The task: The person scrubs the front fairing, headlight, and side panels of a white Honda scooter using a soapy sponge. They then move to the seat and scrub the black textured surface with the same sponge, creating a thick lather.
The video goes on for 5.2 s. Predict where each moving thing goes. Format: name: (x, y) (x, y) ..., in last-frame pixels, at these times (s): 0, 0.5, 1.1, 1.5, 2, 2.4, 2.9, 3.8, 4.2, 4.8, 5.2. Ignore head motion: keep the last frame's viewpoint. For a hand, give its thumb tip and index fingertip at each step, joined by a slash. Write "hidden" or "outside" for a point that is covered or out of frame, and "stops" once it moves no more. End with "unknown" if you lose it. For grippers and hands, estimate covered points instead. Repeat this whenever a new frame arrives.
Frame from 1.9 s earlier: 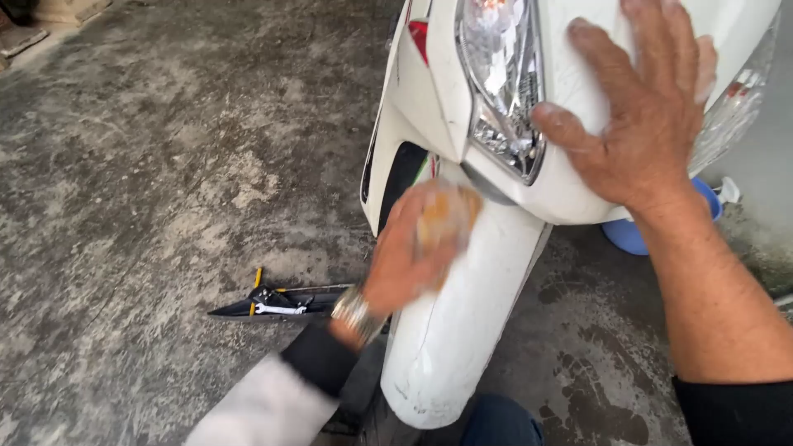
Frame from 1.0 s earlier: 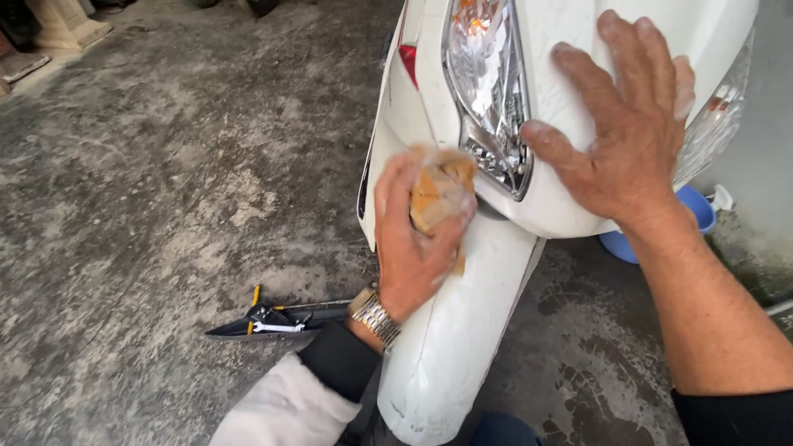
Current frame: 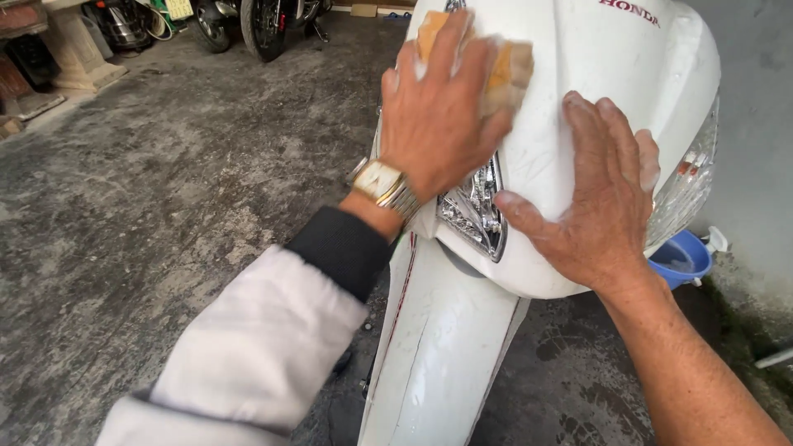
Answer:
soapy yellow-orange sponge: (477, 62) (555, 161) (577, 30) outside (607, 77) (598, 116) (663, 101) (730, 55) (714, 182) (676, 221) (700, 27)
left hand: (506, 112)/(490, 52) (522, 209)/(540, 68) (496, 93)/(477, 49) (503, 70)/(485, 17) (503, 72)/(487, 20) (504, 73)/(490, 24) (502, 73)/(491, 23) (504, 72)/(498, 24) (505, 72)/(494, 24) (500, 74)/(492, 28) (493, 72)/(492, 28)
right hand: (502, 200)/(573, 104) (498, 231)/(605, 100) (543, 56)/outside outside (563, 129)/(600, 50) (541, 153)/(590, 92) (638, 88)/(669, 90) (714, 35)/(725, 66) (694, 167)/(709, 165) (637, 217)/(691, 207) (671, 11)/(701, 20)

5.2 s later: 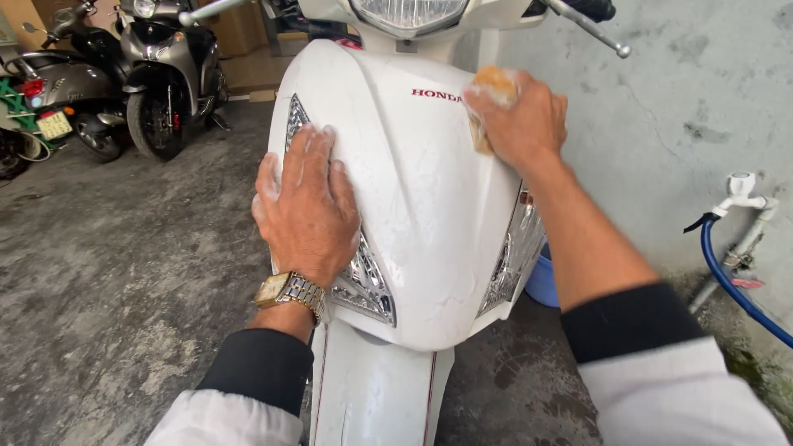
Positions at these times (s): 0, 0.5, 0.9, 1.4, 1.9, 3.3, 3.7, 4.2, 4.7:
soapy yellow-orange sponge: (493, 99) (496, 279) (529, 253) (522, 272) (521, 269) (529, 245) (488, 218) (373, 78) (365, 133)
right hand: (467, 92)/(494, 93) (471, 292)/(483, 256) (509, 252)/(522, 239) (498, 283)/(516, 264) (497, 279)/(510, 248) (505, 257)/(524, 223) (462, 248)/(468, 205) (349, 101)/(366, 64) (358, 174)/(343, 132)

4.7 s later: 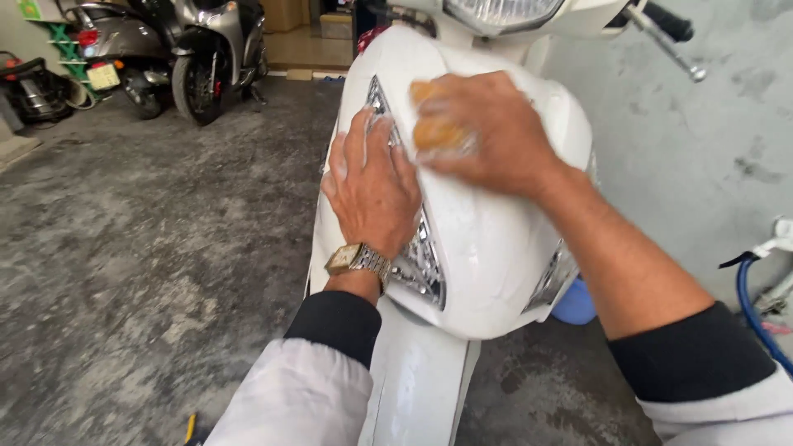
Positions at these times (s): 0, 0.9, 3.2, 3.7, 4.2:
soapy yellow-orange sponge: (441, 120) (459, 181) hidden (445, 163) (427, 166)
left hand: (398, 154)/(391, 121) (480, 209)/(469, 135) (433, 189)/(408, 140) (447, 178)/(415, 129) (429, 180)/(406, 127)
right hand: (426, 160)/(420, 117) (410, 208)/(463, 100) unknown

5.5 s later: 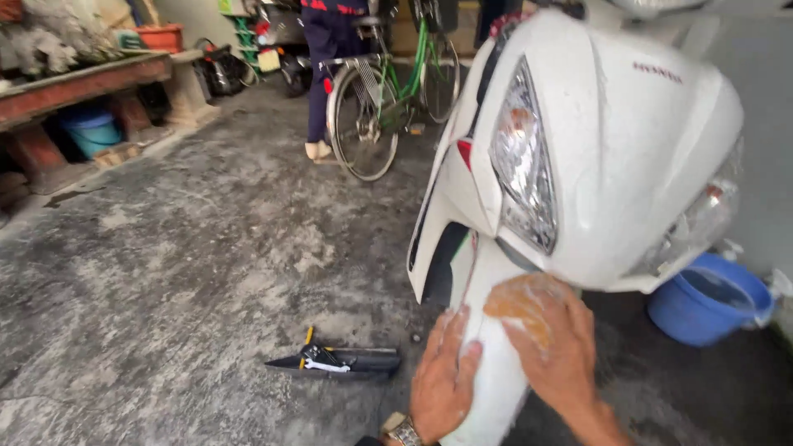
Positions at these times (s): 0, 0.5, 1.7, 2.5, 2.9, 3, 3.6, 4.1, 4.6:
soapy yellow-orange sponge: (525, 310) (515, 307) (574, 313) (567, 316) (540, 341) (551, 331) (569, 309) (601, 182) (602, 176)
left hand: (471, 348)/(460, 311) (453, 351)/(444, 324) (541, 345)/(488, 266) (519, 308)/(495, 269) (498, 307)/(493, 273) (497, 310)/(492, 276) (497, 314)/(487, 283) (535, 349)/(505, 281) (532, 348)/(511, 286)
right hand: (506, 330)/(528, 294) (499, 330)/(519, 298) (574, 297)/(577, 296) (553, 309)/(575, 302) (522, 347)/(547, 321) (529, 335)/(555, 309) (542, 312)/(569, 290) (579, 180)/(581, 168) (586, 187)/(609, 152)

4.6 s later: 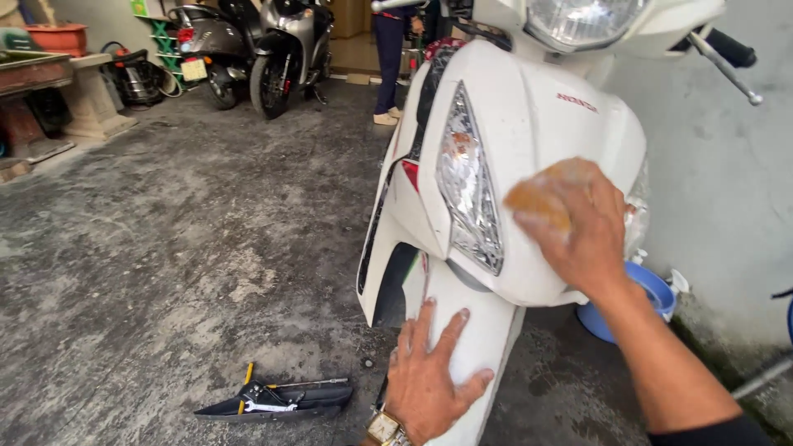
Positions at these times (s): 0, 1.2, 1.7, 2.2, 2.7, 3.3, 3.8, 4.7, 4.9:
soapy yellow-orange sponge: (545, 202) (510, 282) (534, 339) (562, 407) (564, 331) (659, 62) outside outside outside
left hand: (490, 375)/(465, 311) (492, 378)/(437, 310) unknown
right hand: (531, 212)/(550, 180) (498, 303)/(505, 275) unknown

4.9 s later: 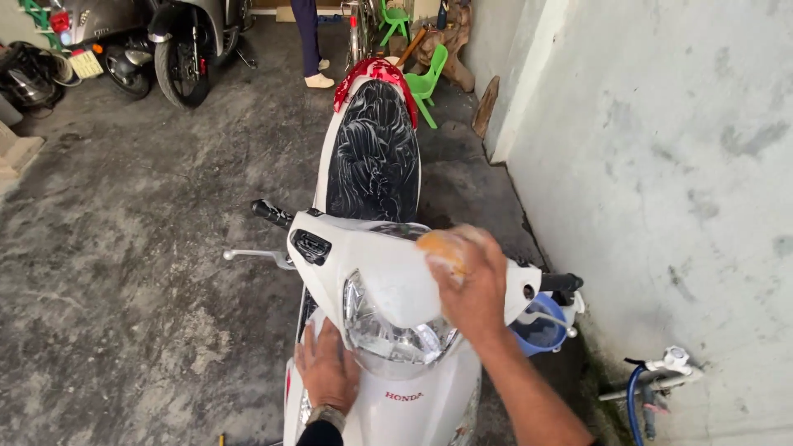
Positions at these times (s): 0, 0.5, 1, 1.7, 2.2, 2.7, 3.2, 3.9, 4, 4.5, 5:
soapy yellow-orange sponge: (445, 251) (461, 269) (426, 267) (432, 276) (466, 277) (487, 275) (469, 264) (417, 240) (408, 234) (443, 252) (439, 276)
left hand: (345, 349)/(337, 324) (396, 246)/(359, 225) (388, 230)/(364, 227) (383, 238)/(366, 241) (381, 236)/(367, 241) (383, 232)/(348, 221) (377, 234)/(363, 237) (359, 231)/(347, 224) (361, 231)/(351, 228) (361, 232)/(356, 233) (360, 228)/(354, 224)
right hand: (425, 274)/(442, 244) (453, 286)/(467, 253) (422, 286)/(427, 245) (422, 282)/(442, 256) (442, 290)/(465, 265) (466, 284)/(481, 270) (450, 273)/(477, 252) (392, 231)/(407, 233) (389, 230)/(408, 230) (428, 259)/(453, 237) (429, 285)/(449, 258)

